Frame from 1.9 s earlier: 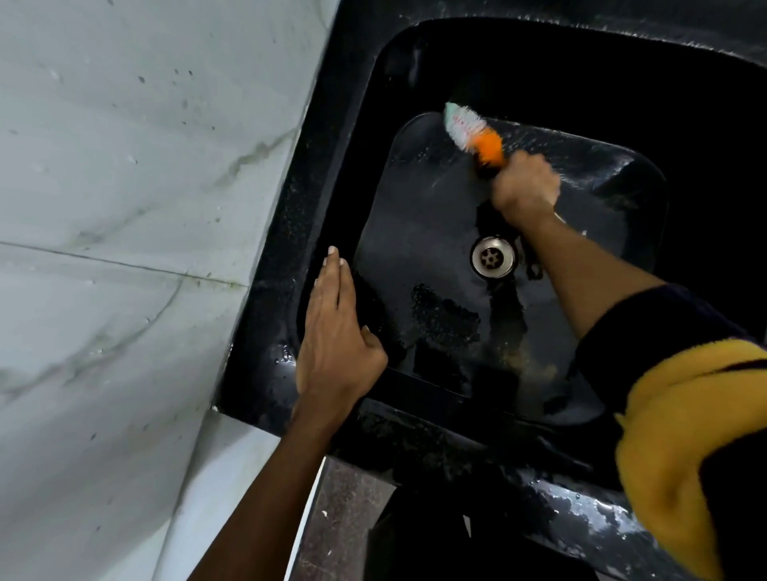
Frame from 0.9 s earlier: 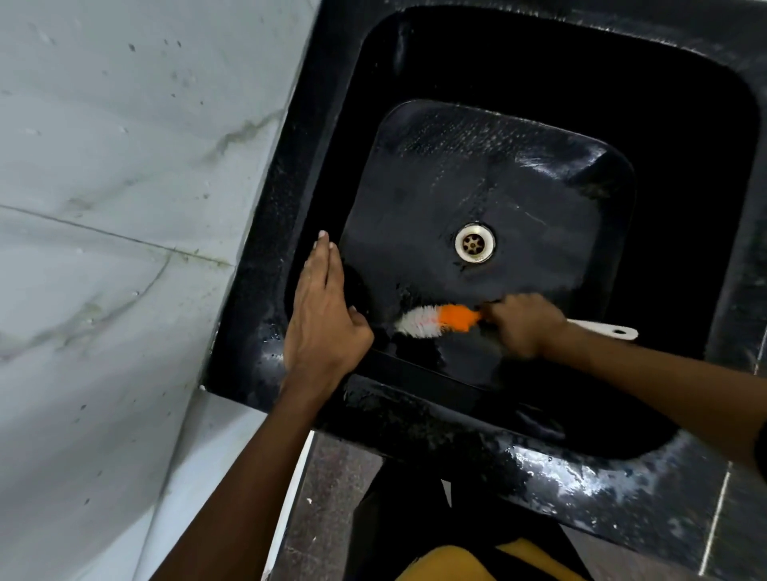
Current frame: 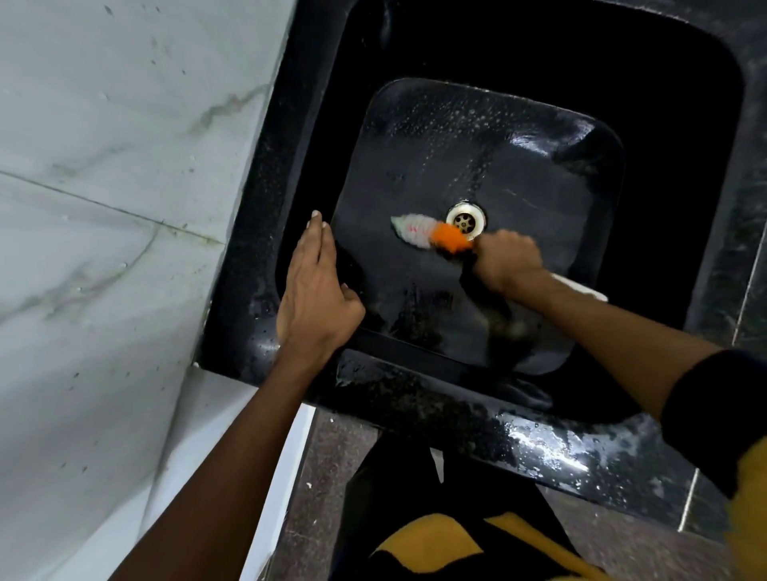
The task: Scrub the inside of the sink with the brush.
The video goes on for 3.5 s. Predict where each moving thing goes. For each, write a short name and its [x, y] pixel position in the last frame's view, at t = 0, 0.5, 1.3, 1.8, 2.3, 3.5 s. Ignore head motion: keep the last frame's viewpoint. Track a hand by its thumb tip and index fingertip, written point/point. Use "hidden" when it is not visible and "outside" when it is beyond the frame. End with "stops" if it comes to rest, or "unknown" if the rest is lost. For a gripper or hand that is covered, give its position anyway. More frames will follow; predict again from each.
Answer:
orange and white bottle brush: [452, 238] [400, 300] [550, 288] [536, 213] [489, 242] [500, 194]
left hand: [342, 287]/[320, 221] [339, 287]/[317, 222] [422, 314]/[409, 262] [458, 327]/[445, 269] [456, 325]/[442, 264] [453, 328]/[437, 257]
right hand: [479, 255]/[487, 254] [432, 303]/[439, 298] [580, 260]/[579, 255] [574, 213]/[582, 203] [522, 240]/[525, 237] [511, 225]/[519, 220]

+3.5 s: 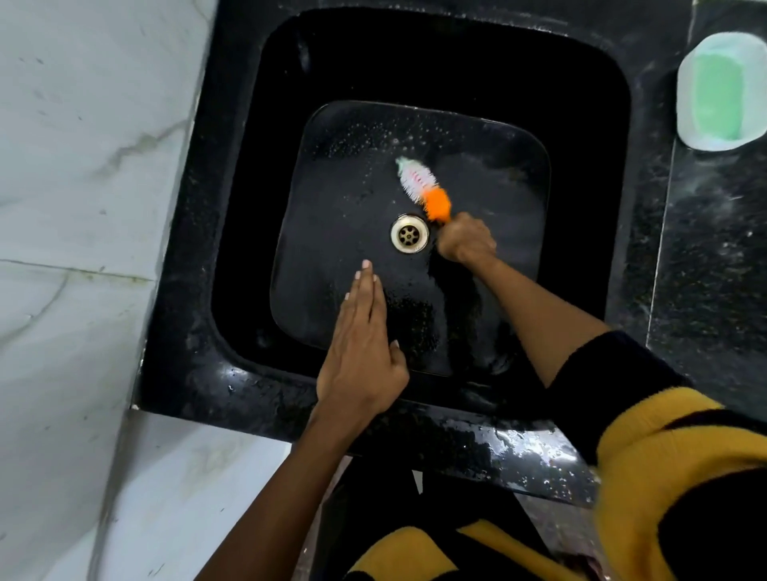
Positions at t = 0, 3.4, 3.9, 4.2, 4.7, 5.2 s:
orange and white bottle brush: [437, 205] [447, 270] [450, 245] [423, 219] [445, 221] [431, 224]
left hand: [395, 341]/[371, 273] [359, 311]/[338, 273] [361, 312]/[339, 272] stops
right hand: [450, 233]/[460, 227] [422, 288]/[417, 287] [470, 274]/[481, 260] [453, 210]/[449, 214] [469, 209]/[470, 214] [445, 205]/[447, 216]

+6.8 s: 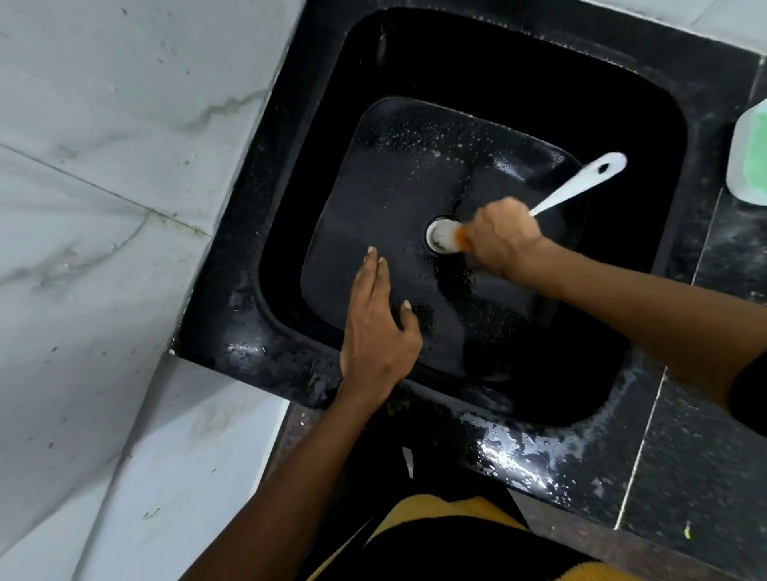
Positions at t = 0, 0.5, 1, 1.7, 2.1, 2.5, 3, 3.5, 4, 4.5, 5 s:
orange and white bottle brush: [461, 238] [463, 263] [449, 242] [489, 236] [489, 211] [471, 238] [470, 229] [486, 188] [488, 205] [433, 261] [546, 245]
right hand: [469, 233]/[477, 237] [494, 272]/[495, 276] [477, 257]/[479, 259] [513, 228]/[519, 225] [516, 192]/[522, 189] [486, 223]/[487, 231] [484, 210]/[486, 216] [509, 204]/[524, 202] [496, 237]/[505, 234] [452, 283]/[459, 279] [526, 264]/[536, 275]

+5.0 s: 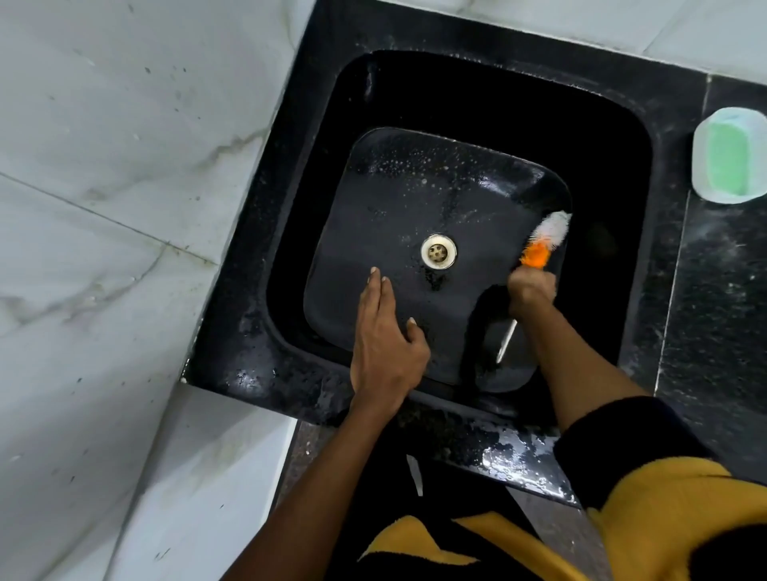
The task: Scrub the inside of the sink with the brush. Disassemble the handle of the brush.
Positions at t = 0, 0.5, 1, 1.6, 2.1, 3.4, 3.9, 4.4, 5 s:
orange and white bottle brush: [536, 254] [491, 257] [498, 274] [441, 286] [443, 252] [550, 269] [583, 254] [586, 239] [521, 217]
left hand: [411, 318]/[383, 275] [410, 319]/[383, 276] [411, 320]/[385, 276] [411, 325]/[393, 295] [433, 333]/[437, 334] [530, 369]/[535, 371] [537, 369]/[558, 341] [502, 339]/[535, 310] [442, 308]/[475, 289]
right hand: [518, 273]/[529, 283] [508, 272]/[517, 276] [498, 306]/[510, 301] [446, 308]/[447, 326] [438, 289]/[422, 296] [551, 305]/[543, 317] [549, 294]/[538, 290] [541, 266]/[531, 266] [489, 254]/[478, 255]

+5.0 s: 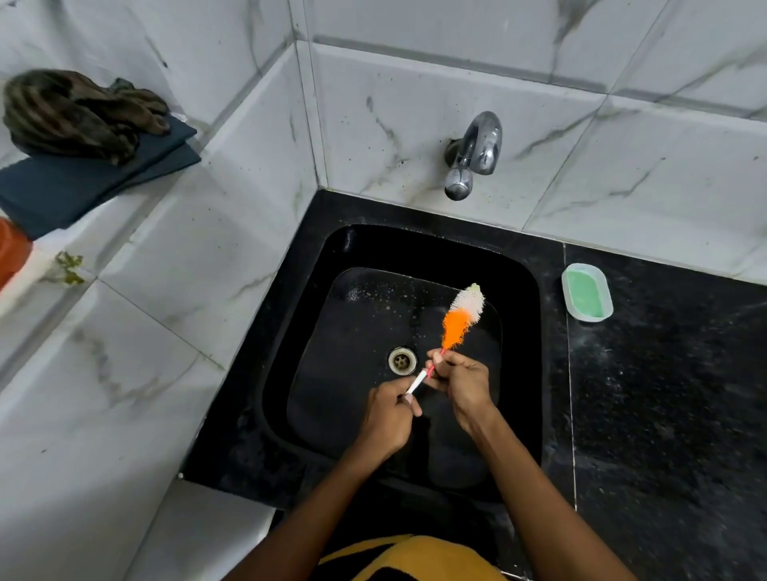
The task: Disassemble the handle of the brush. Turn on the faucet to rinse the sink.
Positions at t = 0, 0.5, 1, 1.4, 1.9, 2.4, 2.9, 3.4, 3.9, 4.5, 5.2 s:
orange and white bottle brush: [453, 331] [466, 337] [453, 337] [442, 334] [456, 335] [447, 326] [439, 326] [422, 336] [394, 312] [385, 310] [330, 337]
left hand: [403, 400]/[427, 384] [400, 389]/[423, 377] [388, 393]/[411, 383] [382, 396]/[408, 389] [394, 393]/[415, 375] [403, 385]/[418, 390] [401, 388]/[412, 398] [402, 383]/[412, 387] [384, 340]/[389, 356] [377, 338]/[389, 350] [326, 366]/[340, 380]
right hand: [435, 358]/[427, 358] [442, 356]/[434, 352] [431, 354]/[422, 356] [420, 355]/[411, 364] [432, 353]/[424, 358] [426, 356]/[420, 366] [419, 356]/[416, 356] [417, 377]/[405, 375] [445, 247]/[445, 251] [441, 168]/[454, 172] [428, 329]/[410, 328]

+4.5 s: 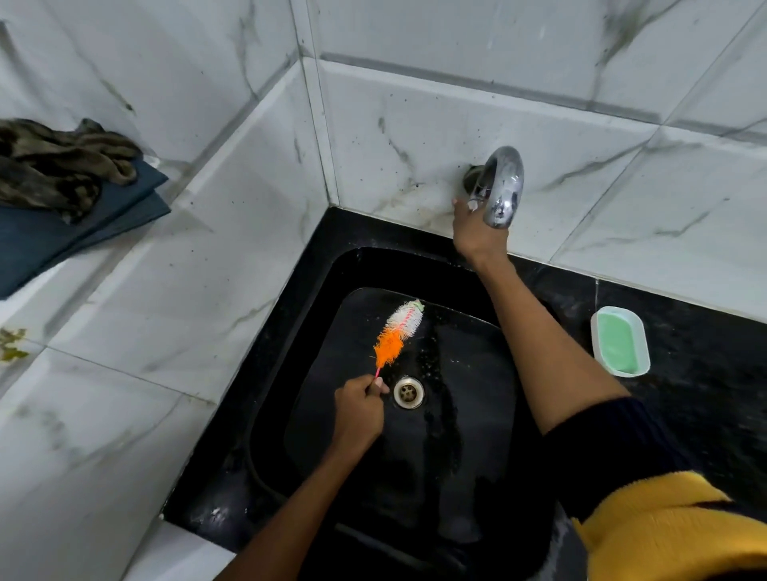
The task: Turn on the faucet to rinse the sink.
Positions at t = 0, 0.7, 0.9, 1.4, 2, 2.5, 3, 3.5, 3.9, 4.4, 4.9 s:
orange and white bottle brush: [387, 350] [326, 377] [320, 381] [324, 384] [328, 384] [319, 384] [315, 384] [347, 365] [358, 356] [358, 359] [341, 370]
left hand: [377, 380]/[388, 395] [319, 409]/[333, 426] [314, 415]/[329, 431] [317, 417]/[331, 435] [321, 418]/[336, 436] [313, 416]/[329, 435] [309, 418]/[324, 435] [338, 397]/[353, 415] [350, 388]/[365, 405] [351, 392]/[366, 410] [333, 403]/[348, 421]
right hand: [457, 198]/[473, 200] [436, 366]/[416, 364] [442, 356]/[434, 351] [451, 330]/[420, 326] [427, 292]/[403, 286] [443, 345]/[447, 338] [401, 262]/[379, 258] [464, 320]/[444, 298] [456, 317]/[443, 302] [508, 291]/[501, 278] [437, 343]/[431, 333]

